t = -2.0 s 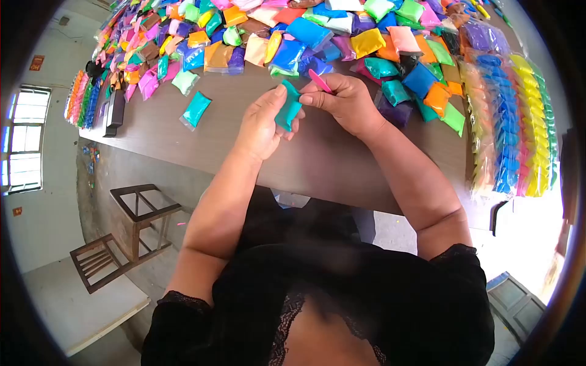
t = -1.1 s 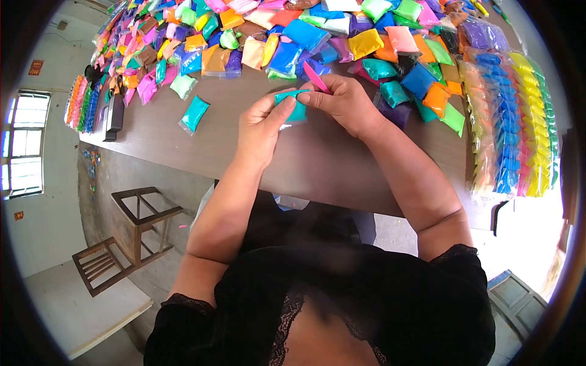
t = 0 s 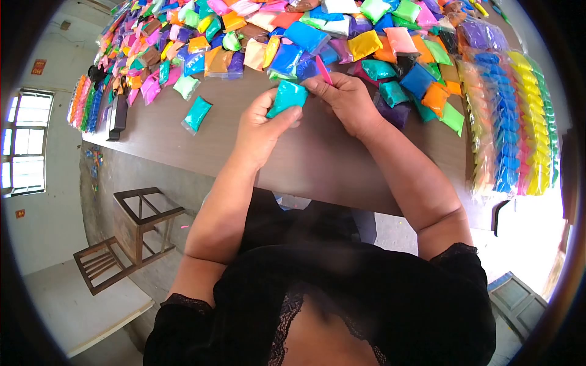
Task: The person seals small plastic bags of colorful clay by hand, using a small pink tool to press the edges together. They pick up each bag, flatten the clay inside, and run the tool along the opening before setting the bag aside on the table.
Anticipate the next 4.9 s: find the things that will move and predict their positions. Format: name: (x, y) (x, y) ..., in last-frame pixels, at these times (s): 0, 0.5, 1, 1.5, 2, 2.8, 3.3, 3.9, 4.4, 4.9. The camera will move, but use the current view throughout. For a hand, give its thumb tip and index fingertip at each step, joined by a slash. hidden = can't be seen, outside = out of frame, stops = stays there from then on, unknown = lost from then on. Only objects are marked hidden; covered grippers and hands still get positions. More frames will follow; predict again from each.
teal clay bag: (287, 98) (294, 108) (285, 95) (298, 114) (294, 121) (286, 103) (284, 107) (271, 115) (279, 131) (273, 126)
small pink tool: (324, 71) (318, 83) (316, 82) (312, 86) (307, 90) (314, 73) (311, 81) (310, 76) (302, 82) (275, 116)
left hand: (295, 108)/(294, 93) (291, 107)/(292, 101) (247, 89)/(271, 79) (297, 114)/(299, 107) (289, 104)/(292, 100) (291, 103)/(292, 91) (288, 105)/(286, 93) (275, 134)/(262, 100) (281, 152)/(278, 128) (282, 152)/(281, 134)
right hand: (305, 90)/(304, 90) (299, 104)/(297, 101) (299, 101)/(299, 98) (300, 104)/(297, 98) (299, 106)/(299, 104) (305, 86)/(301, 92) (300, 100)/(300, 98) (305, 89)/(306, 89) (305, 92)/(302, 88) (285, 116)/(287, 110)

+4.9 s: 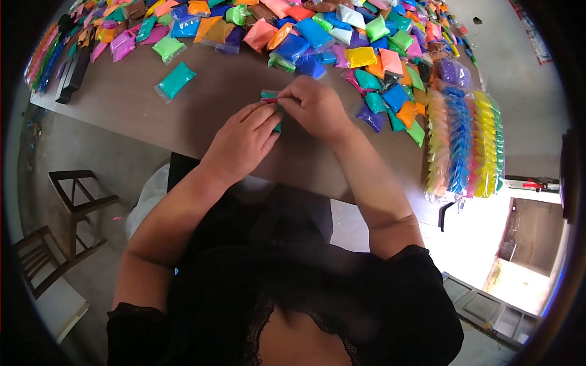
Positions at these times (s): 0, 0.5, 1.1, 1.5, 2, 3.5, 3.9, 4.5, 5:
teal clay bag: (271, 108) (279, 109) (280, 109) (279, 115) (281, 120) (267, 102) (274, 100) (273, 107) (268, 102)
small pink tool: (272, 100) (288, 85) (287, 89) (278, 103) (288, 85) (294, 79) (293, 79) (294, 80) (285, 91)
left hand: (274, 136)/(278, 117) (277, 135)/(283, 116) (276, 135)/(285, 118) (277, 139)/(286, 124) (274, 132)/(286, 107) (257, 89)/(258, 76) (278, 124)/(276, 87) (272, 131)/(279, 105) (273, 133)/(281, 111)
right hand: (283, 101)/(285, 96) (300, 89)/(302, 86) (296, 94)/(297, 94) (292, 99)/(291, 99) (299, 93)/(302, 90) (305, 86)/(307, 83) (305, 86)/(306, 82) (304, 87)/(307, 83) (298, 95)/(299, 96)

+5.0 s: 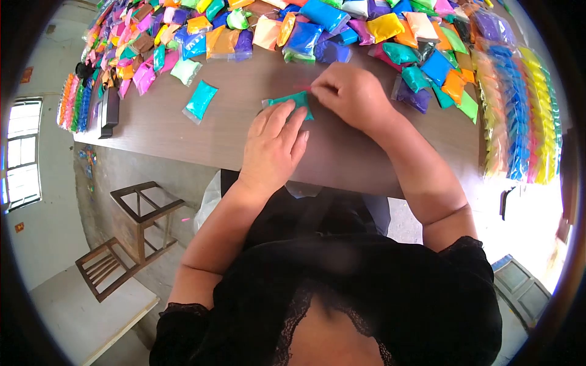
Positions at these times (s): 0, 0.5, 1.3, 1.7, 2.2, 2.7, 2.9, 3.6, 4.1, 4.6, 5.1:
teal clay bag: (289, 104) (290, 111) (295, 109) (299, 123) (307, 121) (302, 120) (303, 120) (302, 117) (296, 110) (303, 105) (296, 107)
small pink tool: (304, 88) (310, 75) (305, 77) (307, 75) (312, 70) (314, 69) (305, 89) (314, 83) (314, 75) stops
left hand: (303, 135)/(304, 111) (294, 131)/(287, 121) (303, 139)/(305, 124) (300, 134)/(299, 113) (321, 148)/(310, 96) (307, 125)/(289, 92) (301, 144)/(304, 125) (299, 142)/(299, 121) (291, 114)/(287, 98) (316, 130)/(296, 86) (309, 136)/(287, 92)
right hand: (319, 89)/(321, 90) (324, 80)/(327, 73) (318, 82)/(318, 78) (321, 79)/(323, 73) (324, 74)/(326, 68) (326, 76)/(328, 70) (318, 93)/(320, 87) (327, 86)/(330, 79) (329, 80)/(330, 74) stops

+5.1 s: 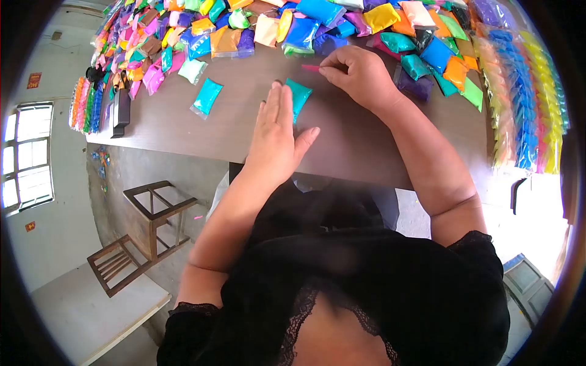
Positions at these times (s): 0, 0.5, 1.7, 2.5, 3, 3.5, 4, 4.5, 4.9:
small pink tool: (312, 68) (313, 67) (300, 70) (306, 70) (309, 82) (304, 92) (301, 92) (311, 73) (311, 73)
left hand: (310, 126)/(287, 85) (321, 132)/(296, 84) (305, 128)/(303, 104) (306, 129)/(304, 108) (306, 127)/(302, 107) (306, 126)/(304, 105) (304, 126)/(303, 107) (305, 124)/(302, 103) (308, 132)/(300, 93)
right hand: (325, 71)/(329, 64) (325, 69)/(328, 65) (312, 72)/(312, 69) (322, 71)/(322, 67) (323, 83)/(326, 78) (318, 92)/(322, 88) (315, 88)/(319, 88) (324, 75)/(328, 72) (324, 75)/(329, 71)

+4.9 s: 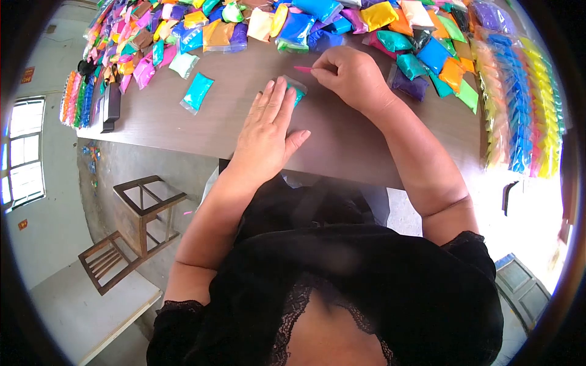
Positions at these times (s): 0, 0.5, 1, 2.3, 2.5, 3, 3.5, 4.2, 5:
teal clay bag: (295, 93) (285, 100) (287, 99) (282, 94) (291, 94) (280, 100) (293, 101) (291, 100) (280, 92)
small pink tool: (304, 70) (305, 66) (296, 82) (300, 67) (300, 67) (300, 66) (298, 71) (306, 69) (278, 92)
left hand: (300, 129)/(292, 89) (272, 104)/(257, 76) (295, 130)/(292, 109) (268, 92)/(259, 63) (299, 115)/(283, 78) (272, 105)/(261, 87) (298, 130)/(298, 102) (298, 130)/(294, 101) (304, 133)/(303, 104)
right hand: (318, 71)/(323, 68) (320, 73)/(324, 68) (310, 82)/(310, 77) (315, 72)/(317, 66) (314, 72)/(317, 65) (315, 72)/(316, 65) (313, 76)/(315, 68) (319, 70)/(322, 66) (296, 86)/(293, 84)

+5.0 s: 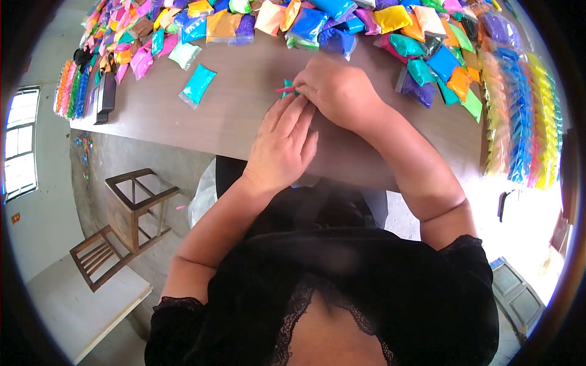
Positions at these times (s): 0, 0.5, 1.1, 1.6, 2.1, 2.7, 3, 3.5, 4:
teal clay bag: (288, 90) (311, 105) (314, 117) (307, 103) (291, 113) (288, 104) (277, 100) (296, 104) (295, 98)
small pink tool: (287, 90) (315, 57) (314, 56) (314, 53) (314, 56) (314, 57) (313, 56) (308, 66) (303, 70)
left hand: (311, 133)/(312, 103) (327, 131)/(307, 78) (332, 135)/(314, 83) (324, 133)/(305, 82) (296, 117)/(274, 80) (305, 131)/(282, 81) (274, 113)/(266, 76) (297, 137)/(296, 110) (302, 139)/(305, 115)
right hand: (306, 84)/(303, 82) (329, 63)/(329, 57) (328, 62)/(330, 54) (328, 61)/(329, 52) (329, 62)/(329, 54) (328, 61)/(330, 54) (328, 64)/(329, 57) (324, 72)/(324, 65) (315, 75)/(317, 72)

